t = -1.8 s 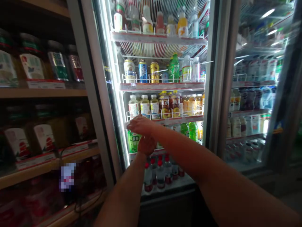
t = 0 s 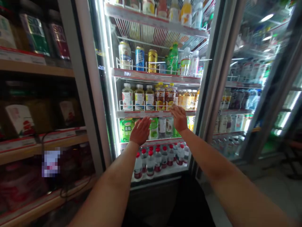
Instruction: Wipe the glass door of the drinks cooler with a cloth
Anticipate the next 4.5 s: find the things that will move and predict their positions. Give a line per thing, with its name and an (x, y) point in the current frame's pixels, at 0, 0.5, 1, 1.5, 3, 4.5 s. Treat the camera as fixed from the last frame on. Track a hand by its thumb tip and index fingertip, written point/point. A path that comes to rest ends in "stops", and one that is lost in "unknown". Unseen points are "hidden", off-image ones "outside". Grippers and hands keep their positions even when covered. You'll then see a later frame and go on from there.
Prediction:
small beige cloth: (175, 110) (173, 138) (178, 93) (177, 133) (162, 116) (136, 110)
right hand: (174, 112)/(168, 108) (170, 144)/(167, 144) (177, 97)/(169, 93) (174, 140)/(171, 140) (160, 120)/(154, 119) (135, 114)/(133, 113)

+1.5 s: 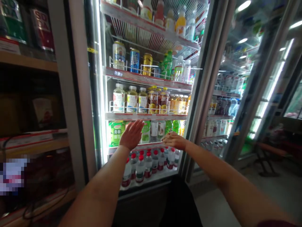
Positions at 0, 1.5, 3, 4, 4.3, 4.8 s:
small beige cloth: (169, 137) (155, 119) (128, 112) (150, 143) (155, 133) (148, 77)
left hand: (141, 132)/(145, 123) (141, 133)/(142, 122) (140, 133)/(141, 125) (142, 122)/(142, 112) stops
right hand: (166, 144)/(163, 145) (153, 124)/(147, 122) (127, 116)/(125, 115) (144, 150)/(141, 148) (153, 141)/(149, 141) (147, 83)/(140, 77)

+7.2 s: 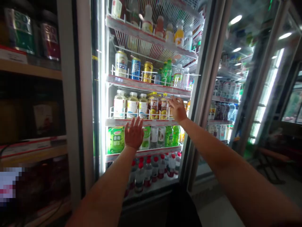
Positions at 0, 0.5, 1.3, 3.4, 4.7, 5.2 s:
small beige cloth: (174, 102) (158, 124) (158, 122) hidden (173, 107) (166, 133)
right hand: (172, 105)/(166, 99) (157, 129)/(151, 127) (156, 127)/(150, 126) unknown

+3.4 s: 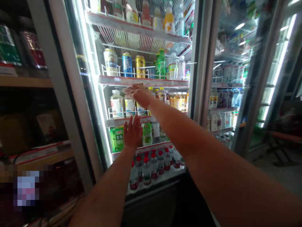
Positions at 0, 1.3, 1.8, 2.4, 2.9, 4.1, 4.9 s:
small beige cloth: hidden (170, 101) (166, 127) (155, 134) (150, 120) (156, 83) (153, 125)
left hand: (141, 127)/(140, 117) (147, 128)/(140, 117) (147, 128)/(140, 117) (146, 132)/(143, 120) (144, 125)/(149, 116) (157, 88)/(164, 84) (155, 129)/(160, 127)

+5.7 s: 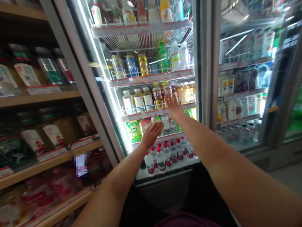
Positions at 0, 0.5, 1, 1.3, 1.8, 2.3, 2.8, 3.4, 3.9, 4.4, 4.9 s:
small beige cloth: (158, 126) (155, 125) (141, 77) (154, 76) (156, 76) (145, 88) (141, 88) (162, 140) (140, 96) (157, 125) (154, 108)
left hand: (157, 131)/(163, 126) (157, 129)/(162, 128) (142, 81)/(146, 76) (153, 83)/(160, 75) (156, 79)/(162, 75) (144, 93)/(147, 84) (143, 95)/(146, 89) (164, 143)/(170, 141) (140, 100)/(144, 94) (157, 130)/(164, 129) (151, 116)/(159, 108)

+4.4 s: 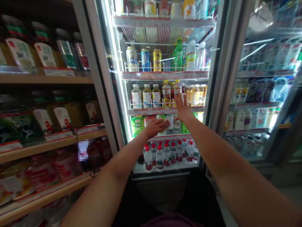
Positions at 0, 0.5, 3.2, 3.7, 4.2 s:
small beige cloth: (163, 124) (162, 106) (161, 115) (161, 116) (159, 118)
left hand: (162, 129)/(168, 129) (159, 114)/(168, 106) (162, 125)/(168, 116) (162, 125)/(168, 117) unknown

